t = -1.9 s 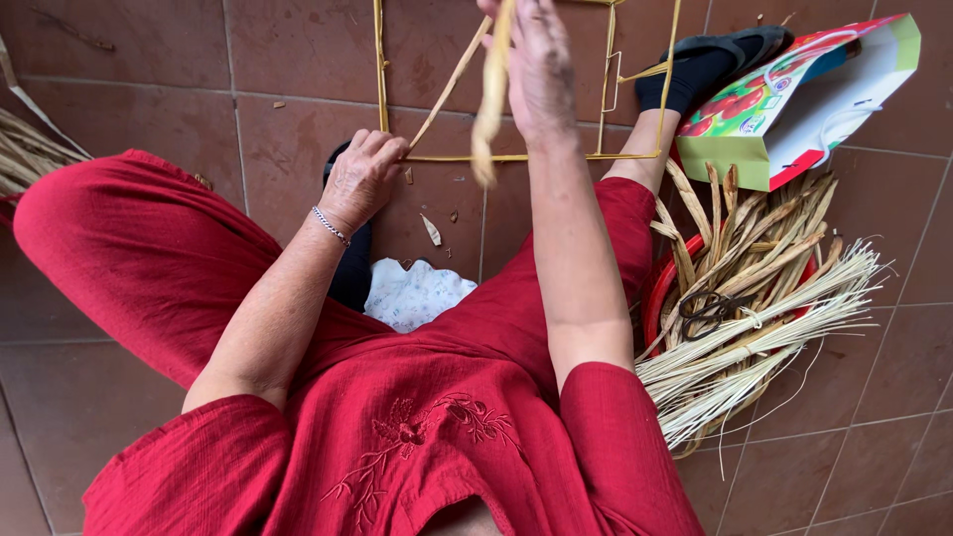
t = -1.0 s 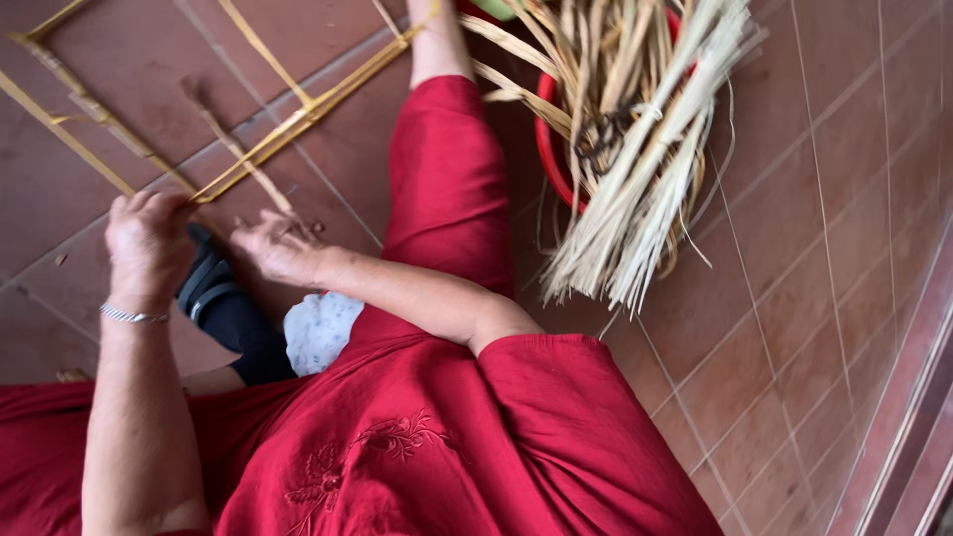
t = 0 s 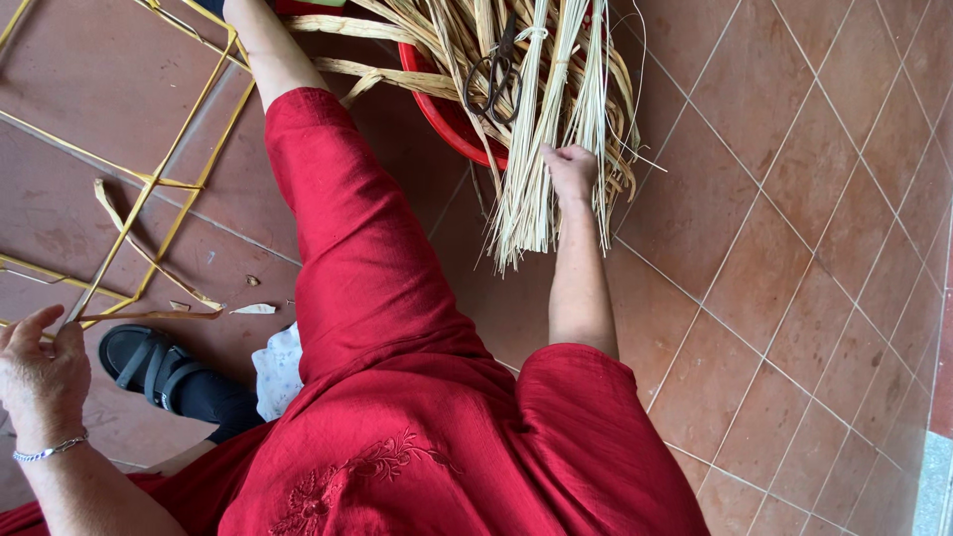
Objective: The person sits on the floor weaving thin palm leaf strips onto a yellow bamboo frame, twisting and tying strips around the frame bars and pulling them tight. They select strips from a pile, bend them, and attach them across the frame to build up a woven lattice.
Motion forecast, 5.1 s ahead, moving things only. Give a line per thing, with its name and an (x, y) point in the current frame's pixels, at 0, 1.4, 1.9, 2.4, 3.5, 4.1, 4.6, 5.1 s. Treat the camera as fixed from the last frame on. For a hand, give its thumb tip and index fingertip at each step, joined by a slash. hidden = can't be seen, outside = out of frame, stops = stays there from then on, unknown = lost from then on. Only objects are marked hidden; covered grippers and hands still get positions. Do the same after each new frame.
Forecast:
tied bundle of thin pale strips: (539, 104) (551, 77) (465, 65) (447, 67) (387, 20) outside (533, 4) outside
small bunch of thin pale strips: hidden hidden hidden (395, 63) outside (258, 10) (108, 57) (144, 155)
left hand: (71, 327)/(60, 315) (218, 223)/(219, 219) (437, 129)/(434, 126) (373, 101)/(376, 101) outside (205, 75)/(208, 82) (92, 132)/(103, 125) (99, 199)/(93, 183)
right hand: (543, 147)/(548, 155) (553, 64)/(550, 61) (469, 31)/(482, 18) (454, 11)/(460, 4) (370, 18)/outside outside (500, 6)/outside outside

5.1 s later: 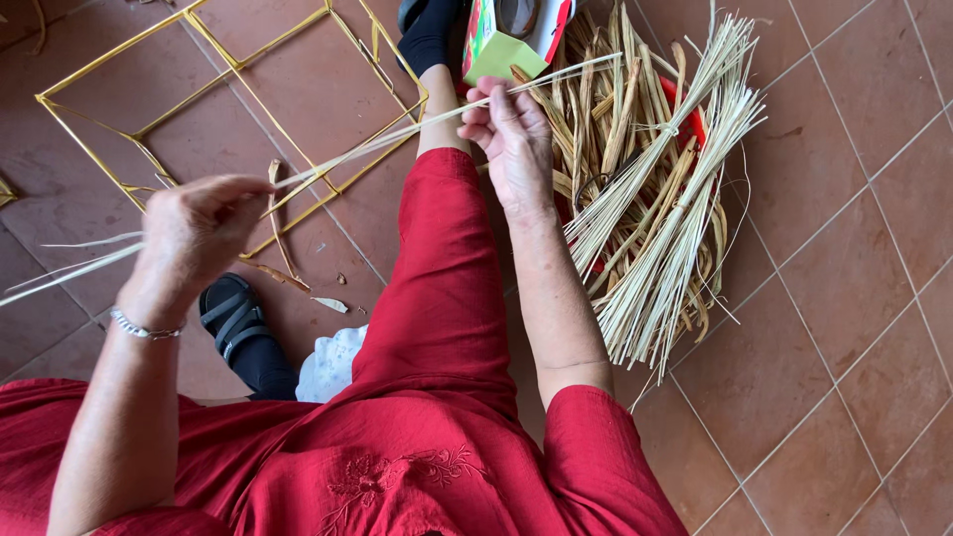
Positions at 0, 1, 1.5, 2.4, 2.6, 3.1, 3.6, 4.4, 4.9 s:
flat tan palm leaf strip: (289, 268) (289, 268) (289, 268) (289, 268) (289, 268) (293, 258) (279, 263) (252, 240) (235, 312)
small bunch of thin pale strips: (313, 173) (136, 217) (94, 211) (5, 203) outside outside (72, 164) (61, 180) (95, 198)
left hand: (268, 192)/(270, 180) (166, 204)/(178, 191) (69, 210)/(49, 195) outside outside outside (85, 170)/(92, 169) (28, 165)/(44, 167) (78, 200)/(98, 191)
right hand: (501, 91)/(486, 79) (355, 179)/(346, 172) (329, 193)/(321, 186) (244, 239)/(258, 204) (201, 250)/(208, 209) (263, 262)/(268, 261) (262, 277)/(265, 272) (268, 242)/(282, 252) (193, 186)/(172, 171)

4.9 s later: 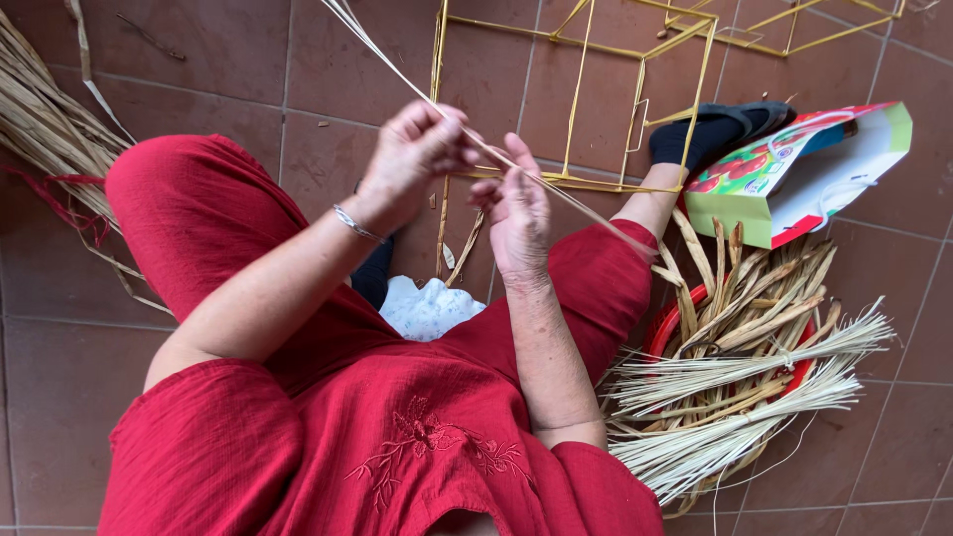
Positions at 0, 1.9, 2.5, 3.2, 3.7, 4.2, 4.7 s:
yellow rectangular basket frame: (569, 82) (569, 82) (568, 110) (590, 134) (550, 146) (595, 151) (562, 133)
flat tan palm leaf strip: (451, 272) (457, 239) (542, 162) (544, 111) (520, 116) (502, 121) (479, 126)
small bunch of thin pale strips: (454, 122) (483, 74) (451, 141) (444, 147) (447, 155) (447, 151) (440, 133)
left hand: (449, 118)/(459, 119) (470, 47)/(469, 58) (447, 163)/(449, 161) (455, 181)/(452, 173) stops
right hand: (520, 175)/(510, 147) (432, 232)/(435, 221) (529, 165)/(515, 183) (564, 108)/(534, 106) unknown

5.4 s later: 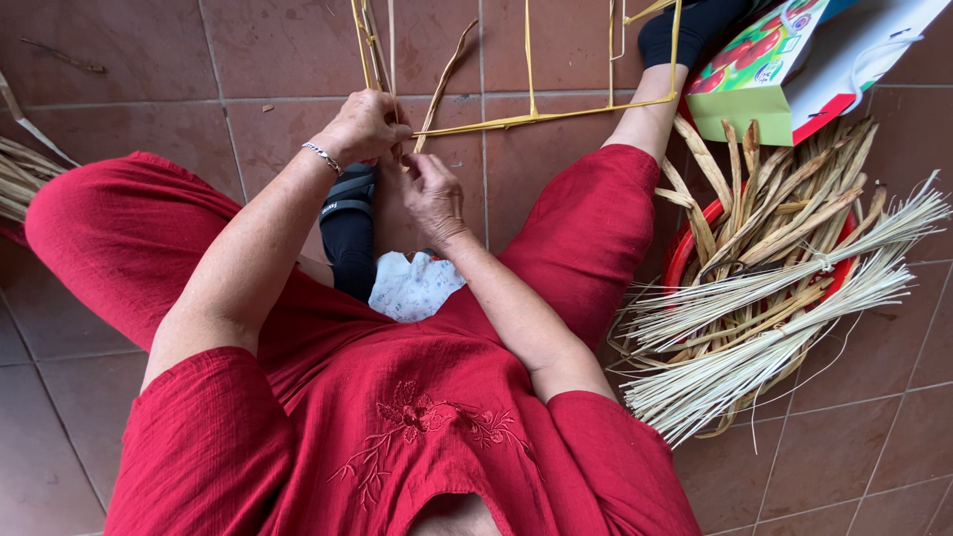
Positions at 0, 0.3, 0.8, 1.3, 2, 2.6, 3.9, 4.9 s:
yellow rectangular basket frame: (521, 37) (521, 24) (520, 24) (527, 28) (535, 23) (527, 13) stops
flat tan palm leaf strip: (436, 97) (421, 121) (484, 125) (499, 48) (450, 35) (463, 170) (459, 132) outside
small bunch of thin pale strips: (381, 67) (380, 62) (379, 71) (389, 75) (405, 85) (388, 66) (422, 77) (417, 88)
left hand: (409, 130)/(404, 130) (407, 129)/(404, 123) (404, 134)/(409, 123) (402, 142)/(397, 123) (422, 143)/(424, 136) (414, 131)/(410, 101) (427, 130)/(429, 136) (424, 136)/(429, 115)
right hand: (390, 166)/(406, 160) (390, 165)/(397, 178) (496, 108)/(491, 139) (516, 29)/(498, 41) outside/(502, 22) (449, 163)/(463, 175) (484, 63)/(479, 105) outside

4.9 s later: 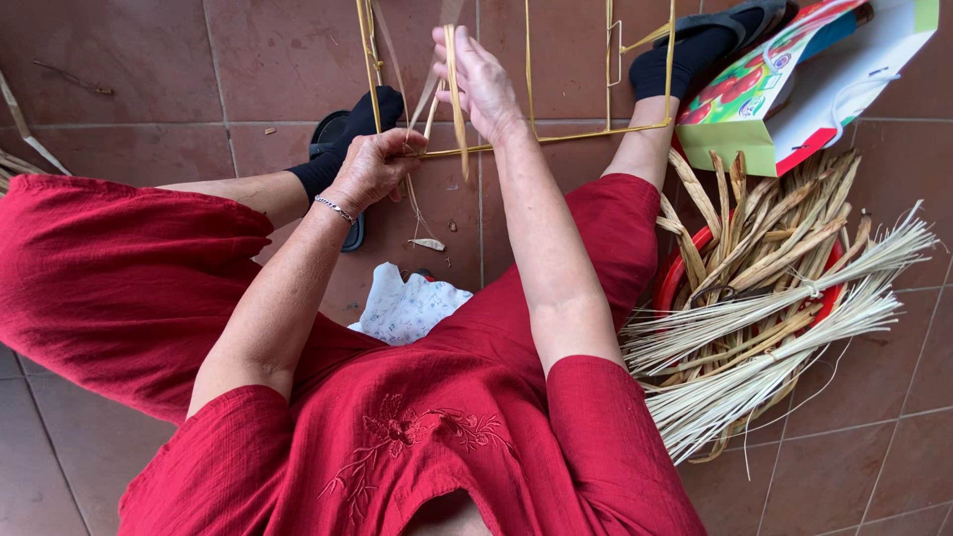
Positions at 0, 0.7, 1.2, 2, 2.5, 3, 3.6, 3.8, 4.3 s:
yellow rectangular basket frame: (521, 52) (514, 58) (512, 74) (431, 97) (429, 94) (485, 93) stops
flat tan palm leaf strip: (450, 37) (438, 154) (438, 230) (397, 265) (397, 265) (397, 265) (397, 265) (397, 265) (424, 203)
small bunch of thin pale strips: (410, 119) (393, 116) (381, 128) (323, 182) (319, 177) (353, 155) (353, 155) (353, 155) (367, 144)
single thin pale strip: hidden hidden hidden hidden (608, 375) (515, 351) (353, 90) (342, 63) (367, 91)
left hand: (416, 164)/(422, 144) (410, 155)/(410, 163) (369, 134)/(370, 123) (310, 137)/(322, 137) (311, 128)/(316, 129) (449, 295)/(444, 293) (327, 92)/(329, 84) (298, 37)/(298, 26) (366, 80)/(363, 71)
right hand: (456, 11)/(428, 17) (403, 210)/(415, 193) (442, 250)/(448, 250) (616, 313)/(620, 314) (607, 370)/(604, 377) (406, 388)/(410, 370) (403, 218)/(409, 202) (390, 188)/(400, 183) (415, 198)/(418, 212)

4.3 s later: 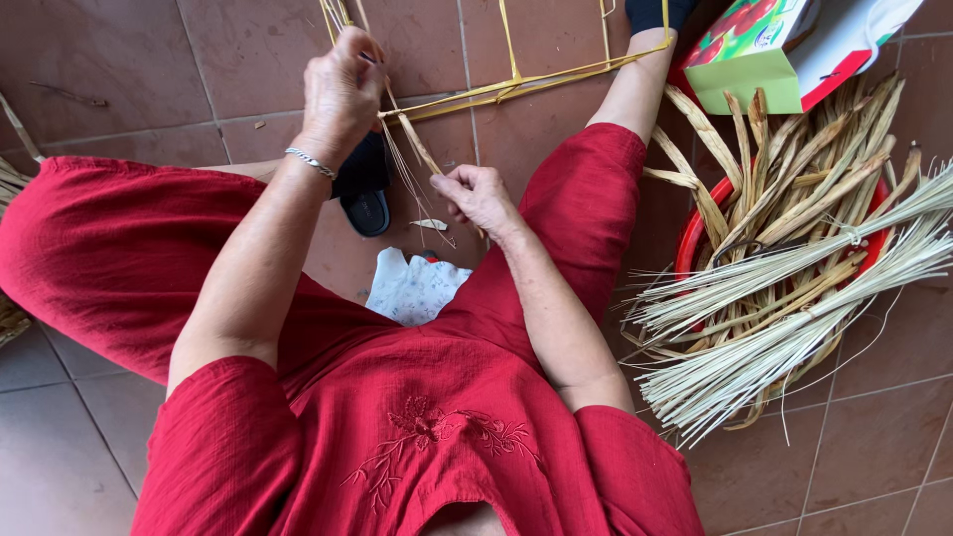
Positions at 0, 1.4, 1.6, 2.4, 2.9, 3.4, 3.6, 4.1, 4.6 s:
yellow rectangular basket frame: (503, 22) (525, 45) (498, 1) (504, 30) (506, 29) (505, 26) (504, 27) (504, 18) (501, 15)
flat tan palm leaf strip: (444, 179) hidden outside (435, 65) (436, 104) (403, 141) (460, 110) (515, 52) (448, 148)
small bunch of thin pale strips: (384, 127) (374, 111) (365, 86) (364, 95) (365, 92) (368, 94) (366, 90) (371, 101) (367, 91)
single thin pale strip: (380, 74) (402, 119) (396, 93) (403, 110) (395, 100) (396, 94) (394, 98) (405, 101) (396, 99)
left hand: (377, 63)/(374, 54) (407, 118)/(397, 103) (408, 111)/(400, 96) (406, 113)/(407, 108) (392, 122)/(403, 92) (391, 124)/(409, 103) (406, 122)/(401, 99) (410, 116)/(412, 107) (407, 119)/(408, 82)

